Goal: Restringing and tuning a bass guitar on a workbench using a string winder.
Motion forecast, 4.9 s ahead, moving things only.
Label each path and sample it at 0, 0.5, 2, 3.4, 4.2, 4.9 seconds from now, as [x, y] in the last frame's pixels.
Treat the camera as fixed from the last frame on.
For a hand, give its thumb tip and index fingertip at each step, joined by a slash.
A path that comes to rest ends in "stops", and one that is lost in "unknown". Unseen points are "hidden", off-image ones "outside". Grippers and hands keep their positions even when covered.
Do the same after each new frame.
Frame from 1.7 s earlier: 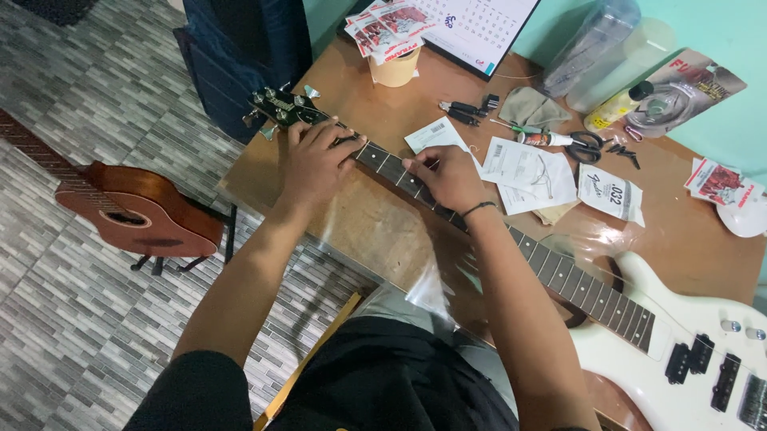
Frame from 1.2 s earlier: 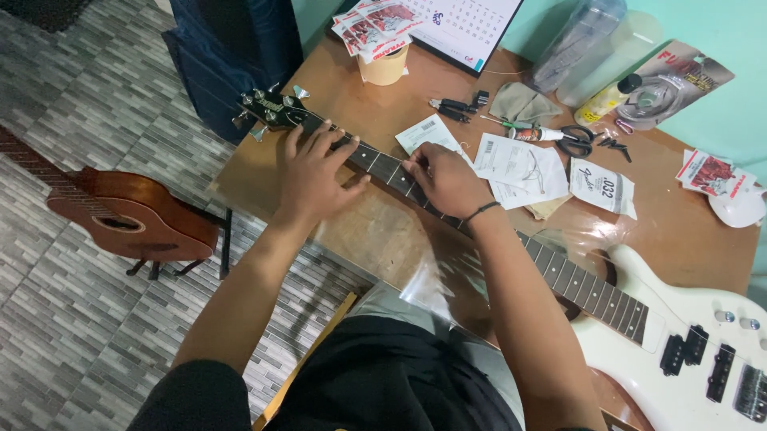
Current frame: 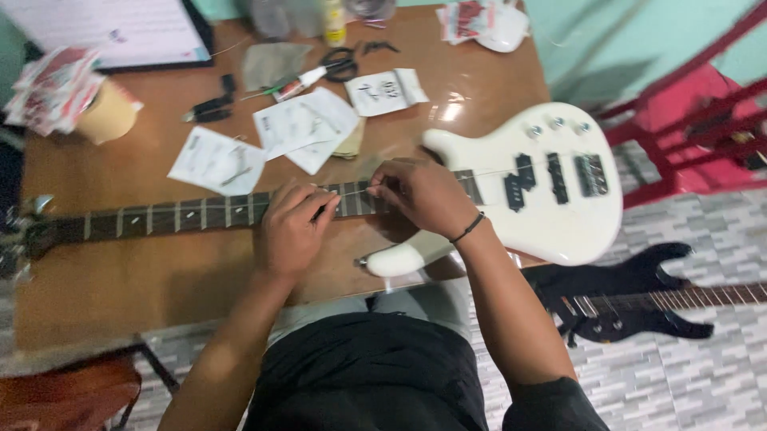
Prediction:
thin metal bass string: [354, 193] [390, 185] [403, 174] [383, 182] [368, 186] [341, 193]
left hand: [338, 197]/[334, 196] [369, 195]/[367, 193] [374, 194]/[369, 193] [368, 194]/[363, 191] [363, 191]/[360, 191] [304, 205]/[309, 197]
right hand: [377, 188]/[377, 186] [531, 151]/[526, 144] [512, 176]/[507, 171] [409, 185]/[405, 181] [380, 190]/[376, 187] [389, 190]/[383, 190]

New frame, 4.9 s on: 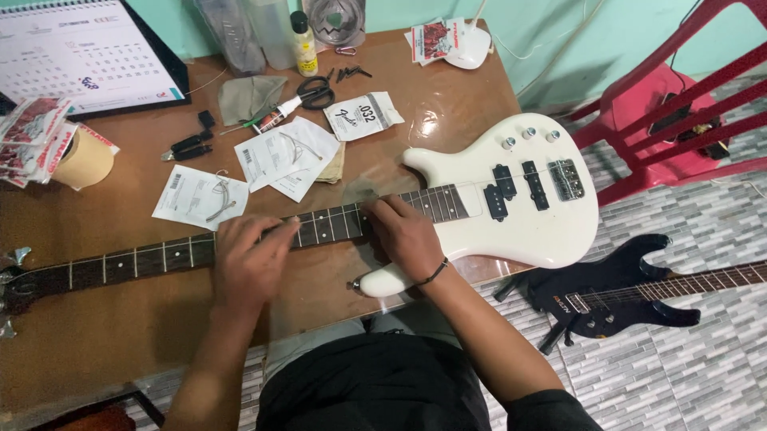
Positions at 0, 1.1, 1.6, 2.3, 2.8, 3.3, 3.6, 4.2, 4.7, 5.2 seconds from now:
thin metal bass string: [326, 217] [284, 219] [258, 224] [226, 228] [211, 227] [182, 231] [101, 244] [83, 246] [41, 248] [5, 252]
left hand: [290, 232]/[294, 223] [243, 230]/[245, 229] [240, 232]/[245, 227] [214, 236]/[217, 234] [185, 239]/[186, 236] [80, 256]/[93, 255] [76, 260]/[83, 256] [47, 284]/[2, 276] [56, 287]/[5, 274] [44, 290]/outside
right hand: [372, 209]/[367, 209] [326, 213]/[326, 213] [273, 224]/[274, 219] [240, 228]/[243, 223] [235, 223]/[241, 224] [215, 226]/[225, 226] [104, 245]/[114, 235] [103, 240]/[113, 234] [35, 254]/[60, 248] [7, 256]/[24, 246]

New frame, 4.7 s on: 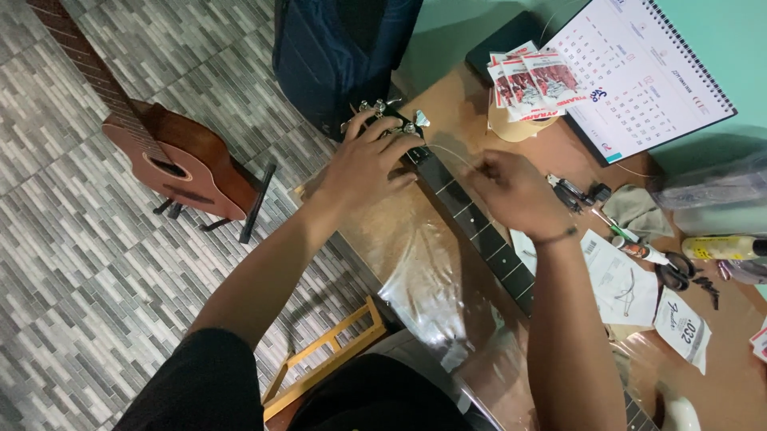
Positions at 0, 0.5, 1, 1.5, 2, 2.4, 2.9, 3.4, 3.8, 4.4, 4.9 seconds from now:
thin metal bass string: [461, 160] [440, 131] [433, 119] [425, 114] [420, 116] [419, 119] [417, 124] [416, 130] [426, 129] [428, 137] [424, 125]
left hand: [416, 174]/[422, 142] [418, 174]/[409, 132] [412, 164]/[409, 126] [414, 169]/[408, 122] [407, 180]/[408, 137] [391, 172]/[400, 126] [383, 136]/[385, 101] [393, 134]/[408, 109] [414, 124]/[409, 116] [396, 172]/[394, 166] [402, 117]/[390, 126]
right hand: [468, 171]/[470, 176] [433, 131]/[438, 131] [442, 117]/[447, 119] [437, 108]/[440, 121] [438, 104]/[436, 125] [440, 97]/[437, 116] [421, 123]/[424, 120] [418, 128]/[428, 127] [438, 133]/[449, 142] [436, 123]/[444, 128] [435, 123]/[445, 132]

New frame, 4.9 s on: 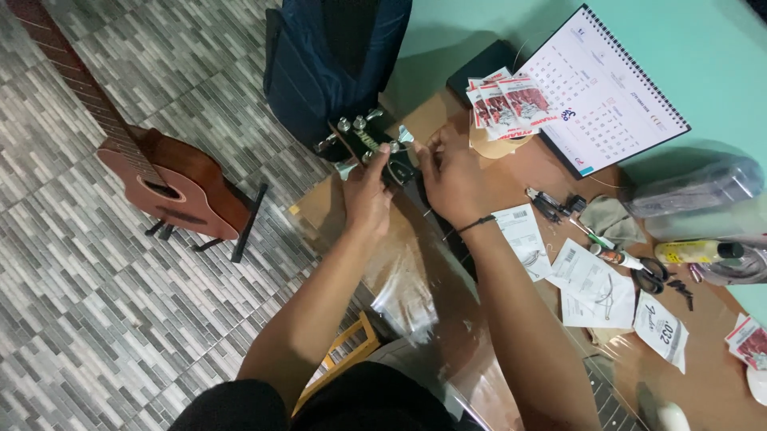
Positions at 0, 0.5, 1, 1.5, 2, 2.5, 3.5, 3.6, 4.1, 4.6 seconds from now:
thin metal bass string: [411, 147] [405, 153] [422, 164] [432, 201] stops
left hand: [391, 140]/[379, 148] [399, 151]/[384, 152] stops
right hand: [421, 145]/[431, 153] [413, 149]/[423, 162] [433, 167]/[431, 172] [439, 200]/[437, 203] [443, 203]/[440, 205] [413, 132]/[410, 126] [394, 135]/[390, 124] [396, 133]/[390, 130] [402, 134]/[407, 153] [398, 142]/[392, 133]

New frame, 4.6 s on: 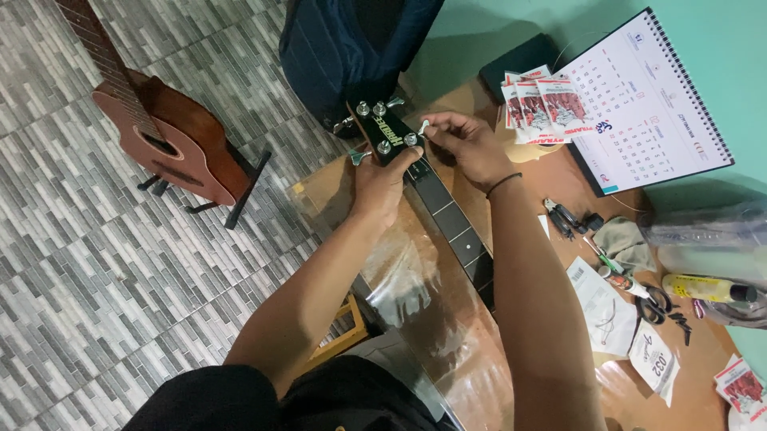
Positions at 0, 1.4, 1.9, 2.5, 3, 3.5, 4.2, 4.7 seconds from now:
thin metal bass string: [452, 201] [451, 201] [452, 202] [452, 202] [459, 218] [478, 247] [490, 265] [491, 265]
black string winder: [569, 219] [569, 219] [569, 219] [569, 219] [569, 219] [593, 230] [633, 247] [653, 246]
left hand: [426, 145]/[401, 132] [426, 146]/[406, 137] [426, 144]/[403, 134] [422, 151]/[404, 143] [424, 153]/[416, 141] [422, 150]/[395, 144] [430, 148]/[397, 139] [422, 154]/[403, 135]
right hand: [423, 132]/[417, 121] [424, 126]/[425, 128] [435, 114]/[431, 135] [422, 131]/[414, 119] [415, 126]/[419, 125] [537, 176]/[529, 161] [613, 253]/[620, 230] [691, 237]/[703, 190]

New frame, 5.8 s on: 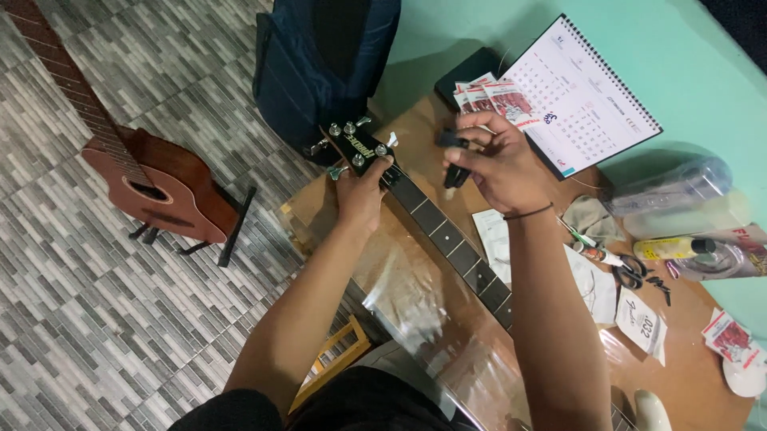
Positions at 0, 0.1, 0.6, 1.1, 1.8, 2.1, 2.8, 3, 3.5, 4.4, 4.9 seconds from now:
thin metal bass string: [446, 220] [444, 220] [447, 220] [446, 222] [462, 239] [460, 239] [445, 220] stops
black string winder: [457, 158] [454, 153] [438, 146] [477, 166] [508, 161] [497, 158] [416, 135] [407, 132] [423, 145] [488, 173] [488, 173]
roll of beige tape: [481, 144] [481, 144] [481, 144] [481, 144] [481, 144] [481, 144] [496, 133] [492, 126] stops
stack of red and white packets: [496, 102] [496, 102] [496, 102] [496, 102] [496, 102] [496, 102] [490, 100] [486, 95] [470, 87] stops
right hand: [445, 155]/[456, 121] [440, 169]/[451, 128] [430, 149]/[437, 127] [471, 151]/[462, 153] [525, 126]/[486, 142] [511, 116]/[486, 161] [412, 145]/[414, 133] [407, 141]/[410, 130] [423, 156]/[427, 145] [395, 129]/[392, 132] [395, 123]/[397, 153]

